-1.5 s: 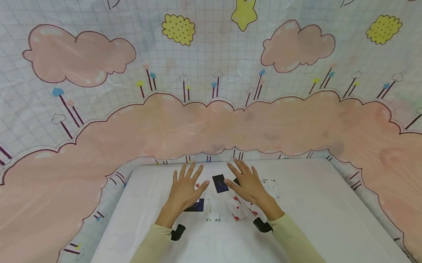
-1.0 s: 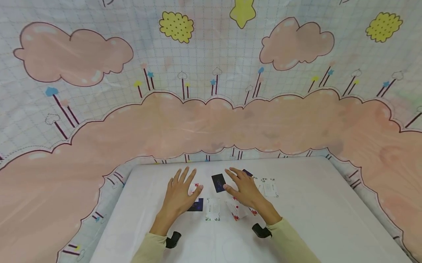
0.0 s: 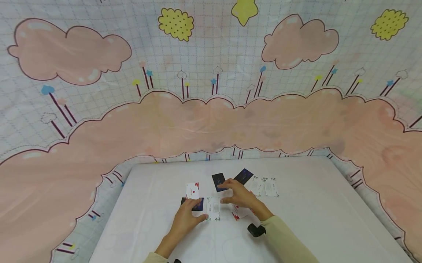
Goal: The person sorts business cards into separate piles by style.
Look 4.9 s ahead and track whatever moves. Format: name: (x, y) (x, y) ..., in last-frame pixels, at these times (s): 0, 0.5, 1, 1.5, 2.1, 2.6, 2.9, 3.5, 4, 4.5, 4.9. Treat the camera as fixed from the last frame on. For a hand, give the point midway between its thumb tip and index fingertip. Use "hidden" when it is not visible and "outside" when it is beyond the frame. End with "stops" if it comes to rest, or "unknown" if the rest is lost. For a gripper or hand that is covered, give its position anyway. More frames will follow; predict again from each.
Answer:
left hand: (200, 208) (201, 216) (202, 216) (202, 218) (204, 218) (206, 215) (204, 213) (205, 212) (203, 212) (201, 213) (198, 216)
right hand: (214, 194) (214, 199) (214, 202) (215, 204) (216, 205) (216, 204) (215, 202) (215, 202) (217, 204) (219, 210) (217, 216)

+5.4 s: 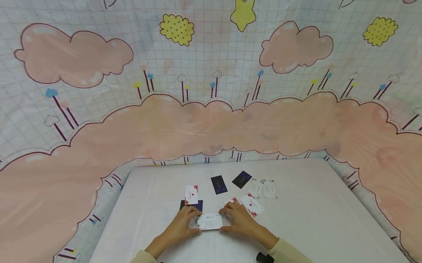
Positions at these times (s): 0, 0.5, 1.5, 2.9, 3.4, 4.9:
left hand: (197, 222) (198, 224) (197, 222) (226, 192) (239, 190) (247, 192)
right hand: (215, 222) (215, 222) (217, 221) (256, 189) (261, 185) (254, 183)

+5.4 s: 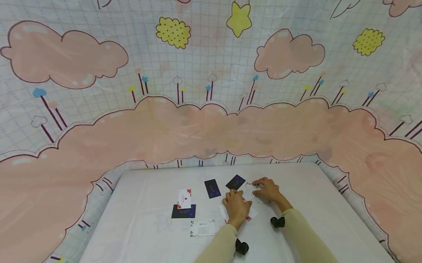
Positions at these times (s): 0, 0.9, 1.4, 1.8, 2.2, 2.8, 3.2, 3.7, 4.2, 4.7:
white business card with green leaves: (249, 191) (250, 192) (251, 193) (249, 192) (251, 192) (251, 194) (253, 193) (254, 187) stops
left hand: (242, 195) (243, 196) (243, 195) (242, 194) (242, 194) (243, 196) (245, 196) (246, 190) stops
right hand: (249, 189) (252, 189) (251, 190) (249, 189) (251, 191) (252, 192) (254, 192) (256, 184) stops

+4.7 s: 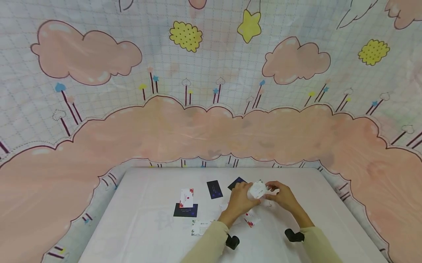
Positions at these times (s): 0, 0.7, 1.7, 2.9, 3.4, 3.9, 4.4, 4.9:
white business card with green leaves: (258, 190) (255, 190) (245, 190) (226, 201) (215, 209) (214, 209) (212, 215) (209, 222)
left hand: (252, 192) (247, 191) (234, 191) (213, 202) (202, 210) (201, 211) (198, 216) (195, 223)
right hand: (260, 190) (256, 188) (246, 191) (230, 202) (222, 210) (220, 210) (217, 216) (215, 222)

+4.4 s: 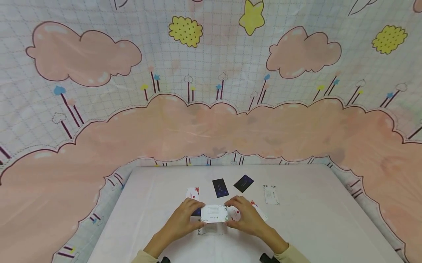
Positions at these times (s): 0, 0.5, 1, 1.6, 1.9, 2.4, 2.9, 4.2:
white business card with green leaves: (214, 213) (212, 220) (210, 220) (210, 226) stops
left hand: (201, 214) (198, 221) (196, 221) (197, 226) (197, 227) (196, 226) (195, 226) (198, 209)
right hand: (220, 215) (218, 220) (215, 222) (215, 226) (215, 227) (214, 226) (215, 226) (232, 205)

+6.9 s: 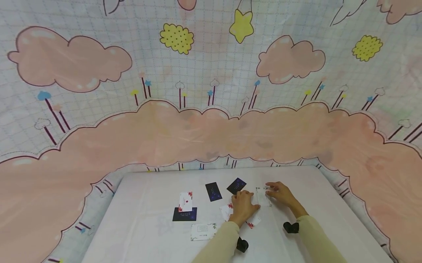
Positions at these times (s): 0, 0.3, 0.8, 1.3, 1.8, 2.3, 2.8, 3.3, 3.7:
left hand: (252, 199) (254, 202) (255, 203) (255, 201) (256, 202) (254, 197) (253, 195) (251, 192) (251, 190)

